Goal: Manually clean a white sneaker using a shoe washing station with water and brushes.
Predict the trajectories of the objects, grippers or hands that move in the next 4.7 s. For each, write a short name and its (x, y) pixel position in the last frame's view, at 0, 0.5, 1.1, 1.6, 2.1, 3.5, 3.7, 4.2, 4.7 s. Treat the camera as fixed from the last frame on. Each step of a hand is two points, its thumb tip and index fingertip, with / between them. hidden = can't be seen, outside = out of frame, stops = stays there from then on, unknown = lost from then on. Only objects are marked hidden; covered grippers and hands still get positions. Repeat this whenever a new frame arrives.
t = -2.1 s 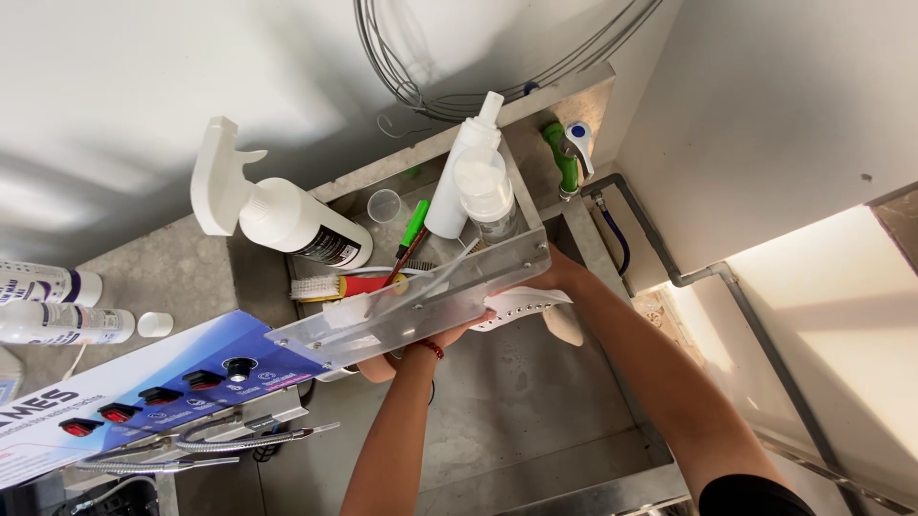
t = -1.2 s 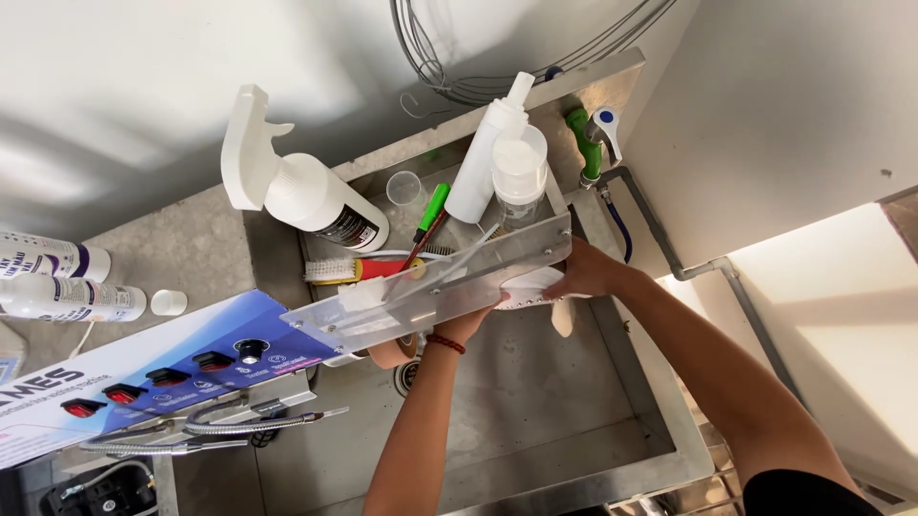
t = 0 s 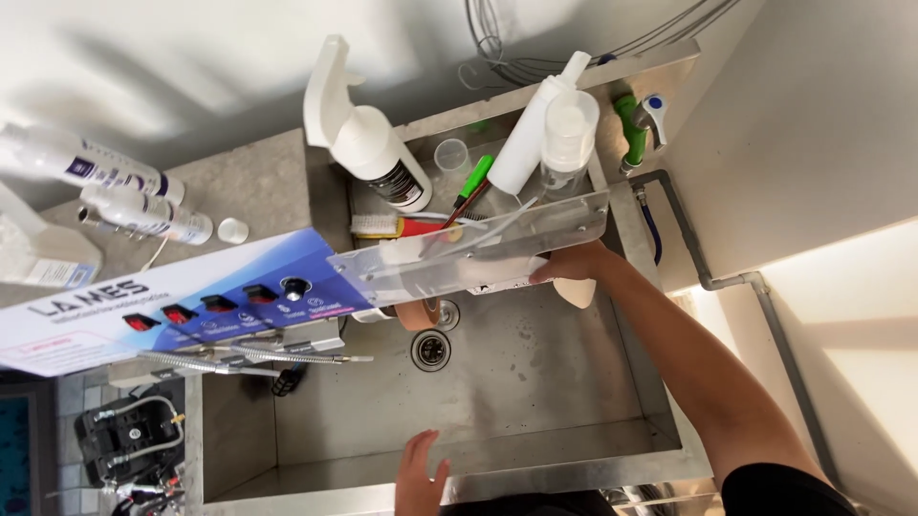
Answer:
white high-top sneaker: (516, 269) (546, 267) (564, 287) (575, 266) (656, 239) (631, 303) (623, 275) (631, 297) (612, 276)
left hand: (449, 460)/(440, 431) (441, 457)/(433, 435) (453, 462)/(447, 441) (441, 465)/(435, 445) (445, 448)/(440, 428) (590, 319)/(581, 312) (590, 302)/(591, 293) (637, 315)/(607, 275) (591, 287)/(582, 266)
right hand: (538, 283)/(538, 254) (560, 280)/(565, 238) (566, 308)/(577, 266) (571, 278)/(562, 265) (663, 260)/(635, 239) (643, 324)/(614, 311) (638, 288)/(613, 277) (661, 298)/(620, 286) (629, 267)/(599, 263)

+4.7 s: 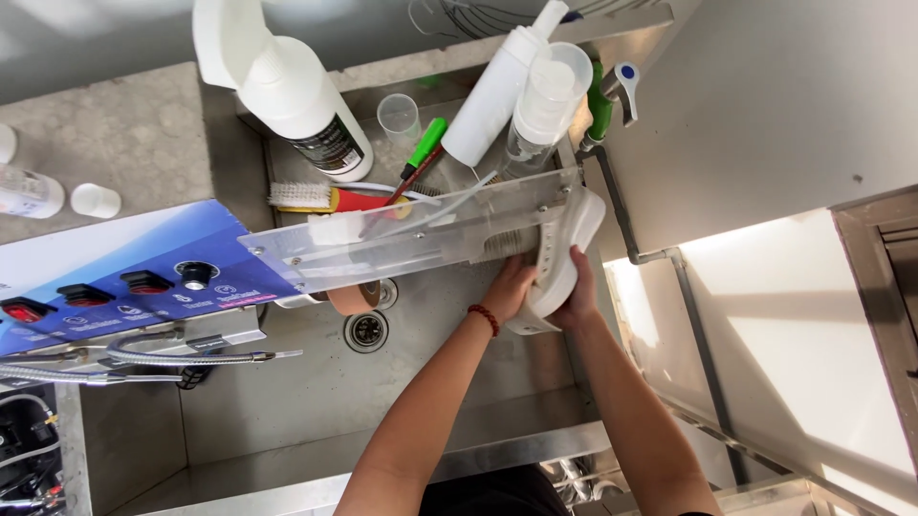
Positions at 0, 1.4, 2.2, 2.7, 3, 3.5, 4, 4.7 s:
white high-top sneaker: (559, 258) (501, 279) (505, 265) (512, 256) (520, 268) (520, 270) (523, 268) (529, 261)
left hand: (540, 270)/(530, 246) (522, 215)/(512, 213) (466, 233)/(473, 215) (481, 229)/(477, 224) (511, 252)/(492, 216) (513, 275)/(495, 222) (509, 280)/(494, 236) (515, 275)/(494, 241)
right hand: (578, 249)/(546, 243) (504, 283)/(514, 262) (517, 248)/(523, 228) (521, 224)/(525, 204) (533, 230)/(525, 215) (538, 243)/(530, 228) (539, 250)/(535, 227) (548, 255)/(542, 223)

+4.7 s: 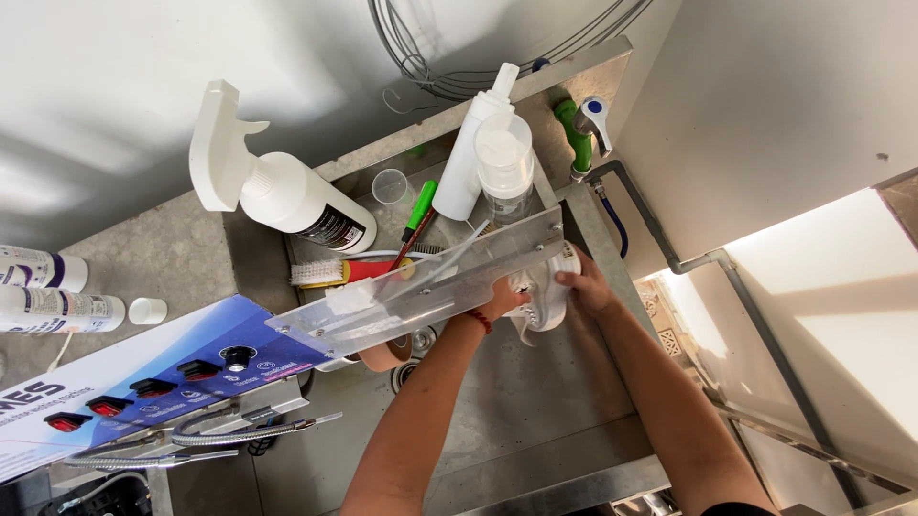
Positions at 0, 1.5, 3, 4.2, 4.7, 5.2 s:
white high-top sneaker: (542, 287) (520, 283) (537, 284) (544, 284) (534, 286) (489, 286)
left hand: (531, 303)/(506, 272) (487, 284)/(470, 264) (523, 302)/(510, 262) (530, 295)/(513, 269) (516, 299)/(504, 272) (441, 349)/(417, 327)
right hand: (556, 279)/(549, 248) (534, 262)/(539, 225) (538, 304)/(532, 261) (545, 305)/(537, 266) (535, 298)/(532, 256) (506, 275)/(506, 237)

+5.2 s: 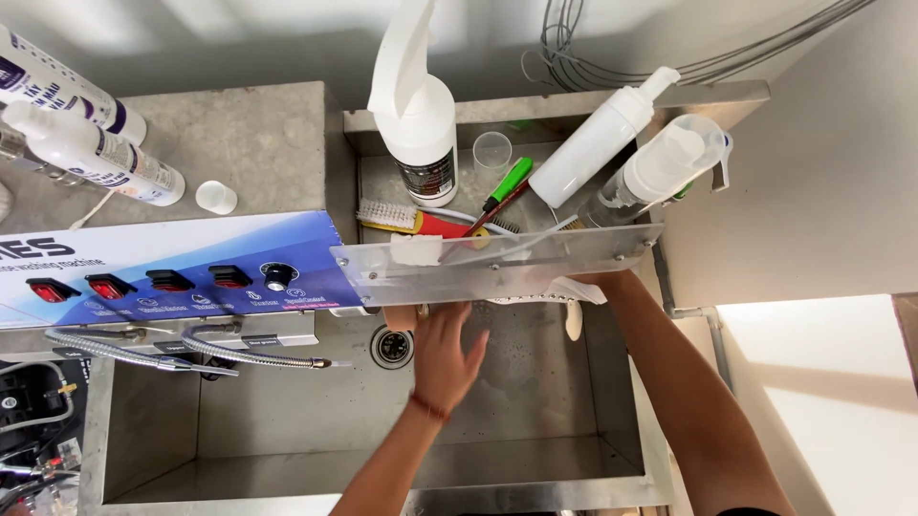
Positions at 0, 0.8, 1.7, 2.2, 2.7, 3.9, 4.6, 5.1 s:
white high-top sneaker: (538, 285) (567, 301) (555, 313) (574, 296) (583, 287) (582, 309) (583, 298) (585, 295)
left hand: (488, 334)/(469, 305) (432, 454)/(429, 439) (429, 449)/(425, 437) (422, 458)/(419, 444) (435, 447)/(431, 434) (571, 290)/(564, 266) (557, 268)/(544, 271) (581, 263)/(569, 265)
right hand: (561, 280)/(567, 243) (567, 286)/(576, 252) (585, 287)/(573, 267) (621, 250)/(606, 227) (627, 244)/(606, 225) (595, 265)/(595, 255) (588, 246)/(584, 236) (583, 229)/(578, 215)

